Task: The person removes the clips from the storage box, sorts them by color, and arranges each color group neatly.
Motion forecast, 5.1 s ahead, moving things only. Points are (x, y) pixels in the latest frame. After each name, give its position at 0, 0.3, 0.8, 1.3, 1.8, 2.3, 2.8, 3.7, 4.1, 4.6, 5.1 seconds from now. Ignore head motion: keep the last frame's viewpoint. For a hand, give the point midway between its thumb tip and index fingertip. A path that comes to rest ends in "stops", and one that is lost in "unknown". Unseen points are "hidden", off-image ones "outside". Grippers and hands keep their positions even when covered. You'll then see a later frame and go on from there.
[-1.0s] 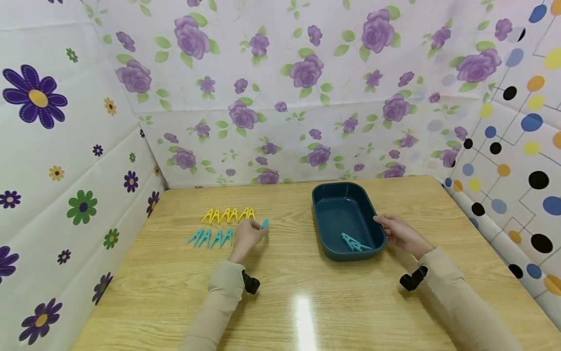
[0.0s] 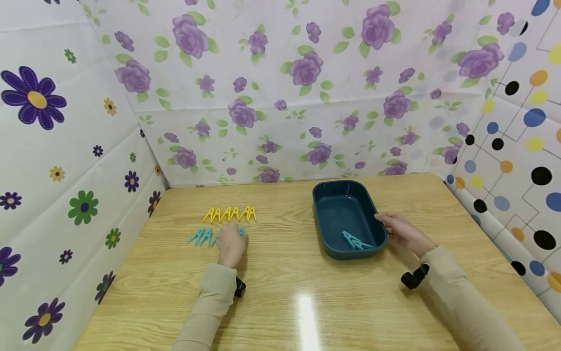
teal clothes clip: (351, 238) (351, 238) (351, 238) (351, 238) (351, 238) (351, 238) (354, 240) hidden hidden (347, 200) (336, 194)
left hand: (242, 234) (248, 230) (277, 219) (317, 215) (351, 217) (358, 234) (357, 233) (341, 220) (341, 215) (340, 208) (329, 199)

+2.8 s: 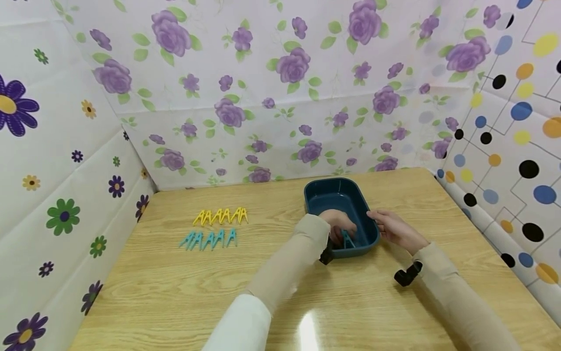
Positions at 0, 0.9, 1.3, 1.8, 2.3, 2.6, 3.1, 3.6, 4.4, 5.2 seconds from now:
teal clothes clip: (346, 239) hidden hidden (339, 198) (327, 193) (317, 192) (287, 199) (259, 214) (244, 230) hidden
left hand: (349, 231) (333, 218) (333, 213) (331, 207) (320, 198) (310, 198) (283, 204) (255, 220) (240, 236) (252, 228)

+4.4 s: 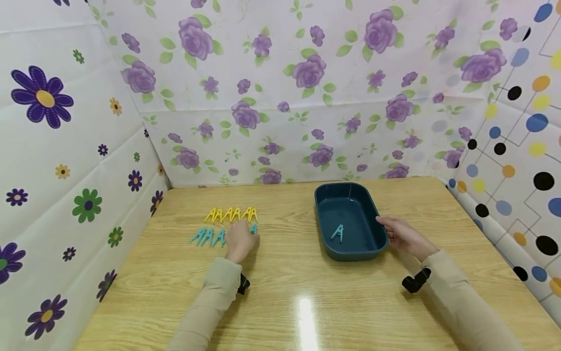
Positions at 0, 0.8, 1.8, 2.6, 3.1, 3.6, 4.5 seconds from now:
teal clothes clip: (338, 232) (338, 232) (338, 232) (338, 232) hidden hidden (341, 211)
left hand: (251, 234) (262, 227) (297, 213) (337, 212) unknown

